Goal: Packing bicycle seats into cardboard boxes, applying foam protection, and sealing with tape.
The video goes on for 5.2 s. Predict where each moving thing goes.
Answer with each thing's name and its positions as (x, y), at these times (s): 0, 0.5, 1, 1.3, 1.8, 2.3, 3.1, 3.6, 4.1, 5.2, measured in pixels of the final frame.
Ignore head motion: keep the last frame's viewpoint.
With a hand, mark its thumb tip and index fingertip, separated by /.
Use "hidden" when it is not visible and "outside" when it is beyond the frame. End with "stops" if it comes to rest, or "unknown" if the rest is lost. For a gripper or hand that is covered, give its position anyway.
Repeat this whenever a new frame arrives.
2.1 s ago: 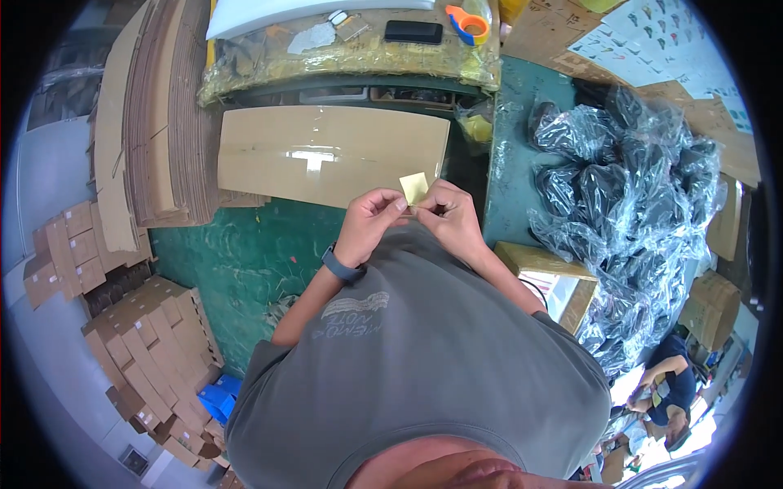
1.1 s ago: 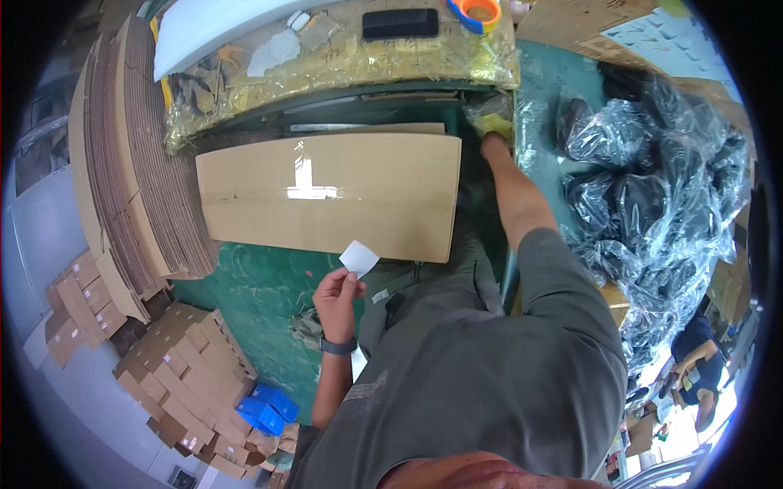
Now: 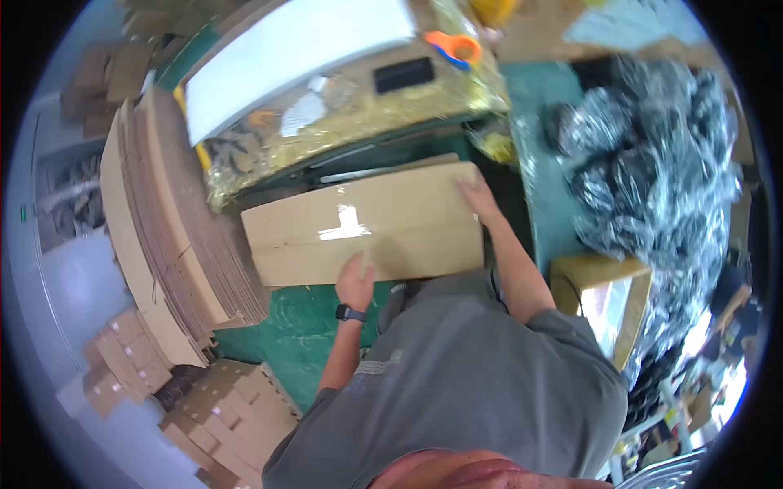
long sealed cardboard box: (365, 226) (374, 225) (383, 286) (327, 331) (268, 387) (220, 414) (181, 439) (187, 445) (189, 447) hidden
left hand: (369, 265)/(357, 252) (263, 231)/(267, 242) (283, 336)/(297, 338) (293, 377)/(307, 376) (274, 422)/(286, 421) (240, 449)/(250, 453) (179, 439)/(180, 443) (198, 449)/(207, 450) (194, 436)/(198, 438) (193, 356)/(189, 351)
right hand: (467, 175)/(467, 171) (488, 190)/(507, 206) (492, 123)/(469, 118) (227, 223)/(235, 216) (188, 333)/(193, 328) (167, 365)/(171, 363) (161, 406)/(164, 404) (171, 421)/(172, 419) (186, 408)/(184, 406) (285, 424)/(294, 423)

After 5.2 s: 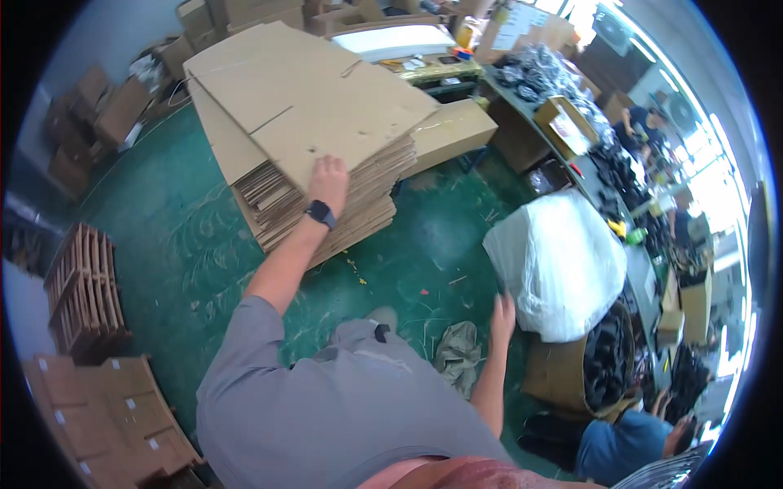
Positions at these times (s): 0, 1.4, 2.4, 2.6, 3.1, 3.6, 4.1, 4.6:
long foldable cardboard carton: (312, 98) (312, 98) (343, 45) (447, 38) (453, 85) (499, 98) (495, 106) (501, 98)
left hand: (344, 172)/(341, 159) (405, 115)/(384, 113) (430, 64)/(428, 61) (517, 56)/(512, 53) (516, 116)/(509, 119) (514, 104)/(501, 123) (512, 131)/(520, 136) (478, 122)/(479, 127)
right hand: (496, 309)/(502, 301) (471, 113)/(459, 116) (476, 104)/(468, 108) (466, 50)/(453, 70) (487, 63)/(478, 59) (511, 65)/(505, 67) (487, 59)/(476, 47) (513, 63)/(515, 64)

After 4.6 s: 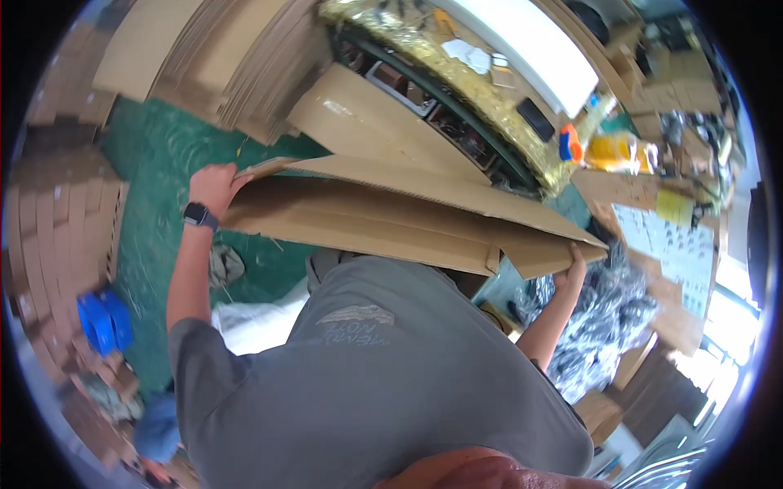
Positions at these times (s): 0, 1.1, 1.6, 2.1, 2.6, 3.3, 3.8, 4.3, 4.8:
long foldable cardboard carton: (404, 214) (375, 131) (404, 160) (392, 160) (357, 150) (381, 149) (291, 108) (349, 146) (389, 160)
orange and blue tape dispenser: (570, 143) (570, 143) (570, 143) (572, 140) (434, 93) (373, 240) (302, 149) (282, 134) (492, 187)
left hand: (245, 175)/(227, 179) (302, 153)/(309, 132) (362, 156)/(358, 117) (366, 151)/(379, 92) (384, 158)/(396, 104) (384, 153)/(394, 100) (265, 144)/(293, 128) (254, 124)/(253, 126) (253, 106)/(235, 116)
right hand: (574, 242)/(582, 249) (456, 110)/(466, 84) (505, 153)/(513, 140) (573, 148)/(581, 144) (419, 74)/(426, 80) (370, 232)/(382, 227) (307, 190)/(308, 144) (290, 144)/(285, 126) (496, 200)/(489, 181)

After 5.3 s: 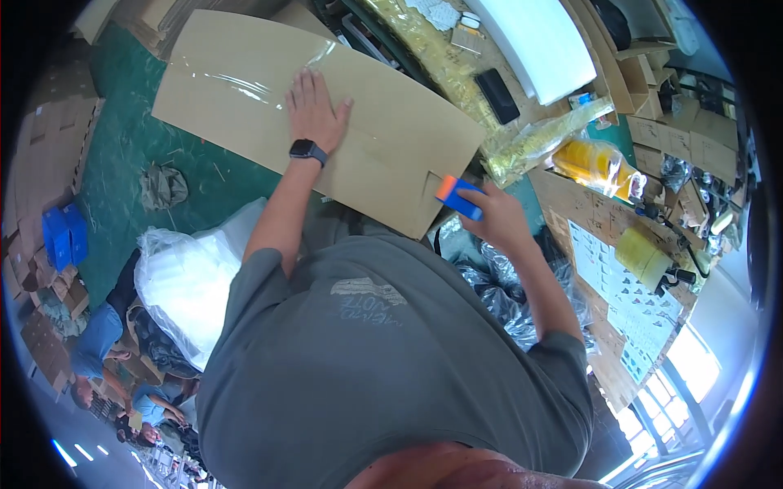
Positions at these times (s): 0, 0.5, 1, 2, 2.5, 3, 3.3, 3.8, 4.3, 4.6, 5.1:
long foldable cardboard carton: (318, 120) (323, 118) (325, 121) (328, 103) (320, 98) (350, 108) (368, 113) stops
orange and blue tape dispenser: (460, 197) (479, 196) (479, 197) (542, 155) stops
black bicycle seat in plastic bag: hidden hidden hidden hidden hidden hidden (443, 327) (469, 285) (459, 316) (459, 259) (327, 69)
black bicycle seat in plastic bag: hidden hidden hidden hidden hidden (508, 254) (508, 254) (508, 254) (508, 254) (508, 254) (524, 247)
left hand: (348, 99)/(315, 71) (345, 98)/(313, 71) (345, 100)/(314, 72) (228, 48)/(200, 37) (128, 24)/(160, 14) (197, 11)/(225, 24) (235, 20)/(240, 24) (404, 166)/(425, 136) (458, 290)/(493, 302) (437, 277)/(464, 258) (313, 117)/(312, 84)
right hand: (466, 217)/(464, 193) (477, 205)/(480, 187) (482, 213)/(480, 190) (509, 157)/(531, 157) (481, 300)/(483, 278) (433, 277)/(428, 250) (428, 266)/(426, 251) (467, 278)/(471, 294) (461, 321)/(457, 311) (490, 288)/(503, 283) (504, 247)/(501, 241)

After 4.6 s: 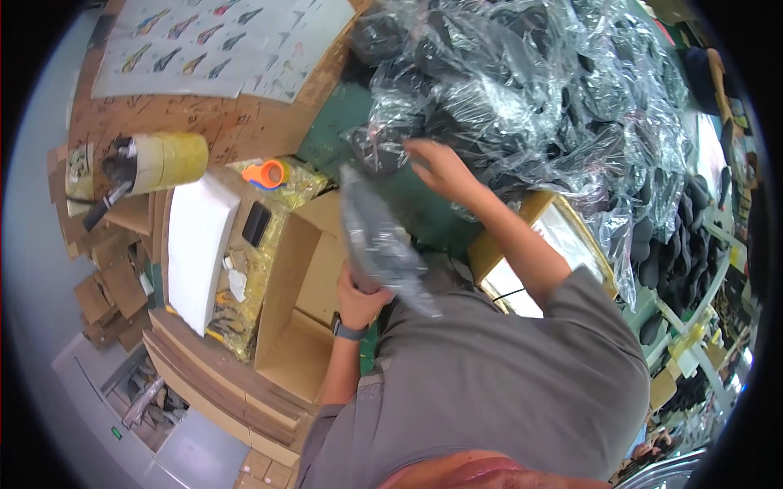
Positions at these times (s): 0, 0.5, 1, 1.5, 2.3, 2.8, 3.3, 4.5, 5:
black bicycle seat in plastic bag: (382, 244) (299, 339) (317, 313) (299, 317) (312, 330) stops
black bicycle seat in plastic bag: (387, 137) (356, 139) (331, 323) (329, 314) stops
black bicycle seat in plastic bag: (465, 120) (461, 122) (458, 125) (454, 127) (294, 283) (338, 268) (346, 249) hidden (346, 279)
black bicycle seat in plastic bag: hidden hidden hidden hidden (461, 58) (364, 274) (367, 247) hidden hidden
black bicycle seat in plastic bag: hidden hidden hidden hidden hidden hidden hidden (456, 129) (360, 291)
black bicycle seat in plastic bag: hidden hidden hidden hidden hidden hidden hidden (518, 90) (481, 132)
left hand: (391, 284)/(368, 254) (314, 361)/(301, 358) (327, 316)/(313, 317) (298, 325)/(281, 319) (317, 301)/(315, 287) (353, 297)/(347, 294) (350, 285)/(345, 279) (449, 149)/(450, 156) (353, 335)/(358, 307)
right hand: (426, 162)/(415, 143) (363, 176)/(367, 168) (316, 317)/(315, 315) (471, 137)/(475, 130) (481, 85)/(495, 62) (353, 292)/(355, 274) (332, 258)/(333, 250) (494, 122)/(515, 125) (504, 145)/(499, 143)

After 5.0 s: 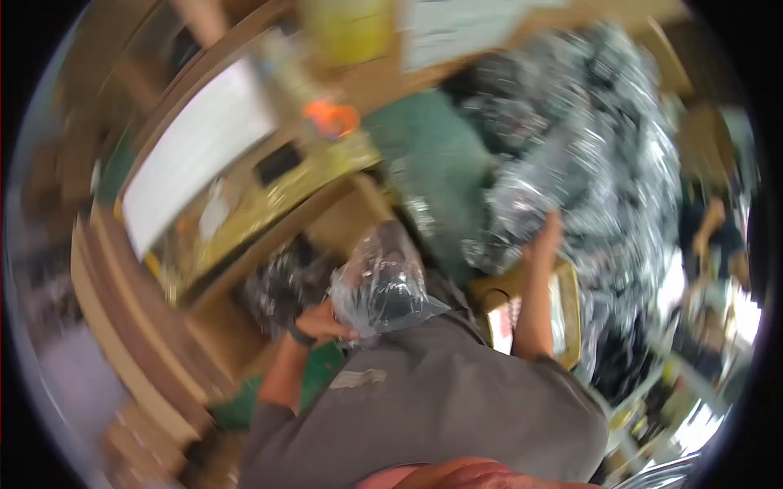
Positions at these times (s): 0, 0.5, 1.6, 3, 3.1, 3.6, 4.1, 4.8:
black bicycle seat in plastic bag: (382, 284) (337, 237) (352, 243) stops
black bicycle seat in plastic bag: (538, 189) (379, 232) (386, 251) (373, 245) stops
black bicycle seat in plastic bag: hidden hidden (461, 213) (366, 212) (370, 209) (373, 217) stops
black bicycle seat in plastic bag: hidden hidden hidden hidden hidden hidden (439, 235) (505, 194)
white foam sheet: (193, 149) (193, 149) (193, 149) (193, 149) (193, 149) (174, 190) (192, 160) (209, 193)
left hand: (357, 328)/(367, 300) (359, 254)/(346, 251) (437, 257)/(414, 228) (377, 250)/(374, 234) (375, 264)/(370, 249) (212, 183)/(209, 179) (220, 157)/(221, 154) (223, 244)/(221, 241)
right hand: (550, 208)/(543, 205) (428, 268)/(413, 235) (451, 246)/(461, 236) (381, 234)/(380, 199) (379, 228)/(384, 194) (352, 250)/(350, 223) (657, 199)/(630, 129) (516, 191)/(542, 177)

